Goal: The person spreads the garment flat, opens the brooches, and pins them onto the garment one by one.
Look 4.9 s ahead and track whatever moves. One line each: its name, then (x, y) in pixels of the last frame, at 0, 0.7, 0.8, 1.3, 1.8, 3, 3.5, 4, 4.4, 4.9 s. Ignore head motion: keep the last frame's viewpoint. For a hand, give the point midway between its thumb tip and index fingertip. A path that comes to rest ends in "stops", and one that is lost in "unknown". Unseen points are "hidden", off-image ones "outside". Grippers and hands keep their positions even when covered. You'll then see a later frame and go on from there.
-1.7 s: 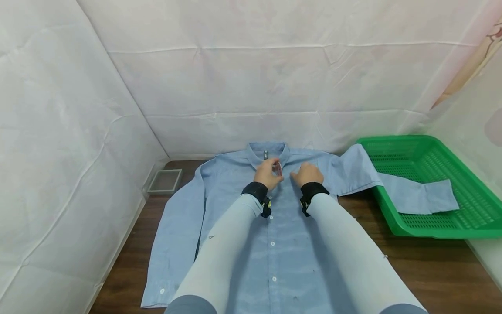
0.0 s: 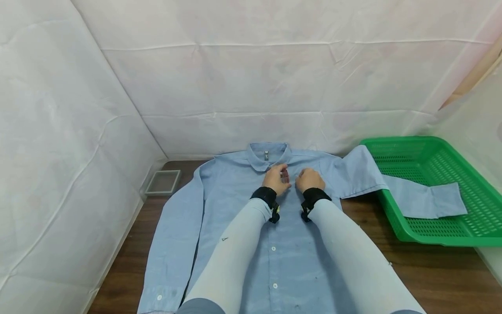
round pink and white badge brooch: (285, 175) (286, 177) (286, 176) (289, 178) (290, 180) (298, 182) stops
left hand: (289, 175) (289, 175) (290, 175) (292, 177) (293, 178) (298, 181) stops

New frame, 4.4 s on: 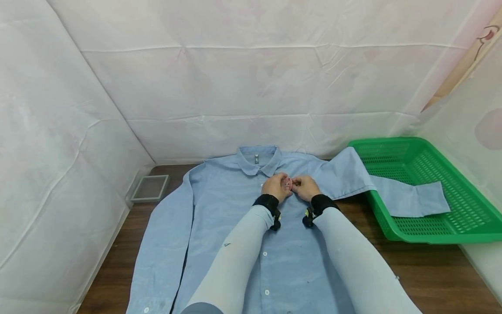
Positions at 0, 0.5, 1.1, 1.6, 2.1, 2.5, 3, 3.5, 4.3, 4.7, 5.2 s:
left hand: (289, 184) (290, 183) (287, 184) (287, 185) (288, 185) (288, 185) (288, 186) (287, 186) (288, 185) (285, 187) (269, 203)

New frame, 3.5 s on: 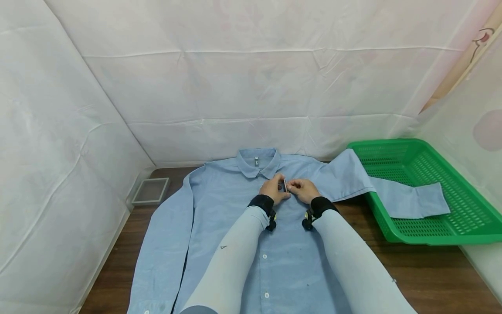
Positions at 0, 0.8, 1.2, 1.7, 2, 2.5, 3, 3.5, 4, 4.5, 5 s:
left hand: (287, 188) (288, 187) (285, 189) (268, 205) (269, 207) (269, 207) (269, 207) (269, 207) (254, 200) (233, 221) (220, 252)
right hand: (287, 187) (288, 187) (292, 180) (292, 180) (296, 184) stops

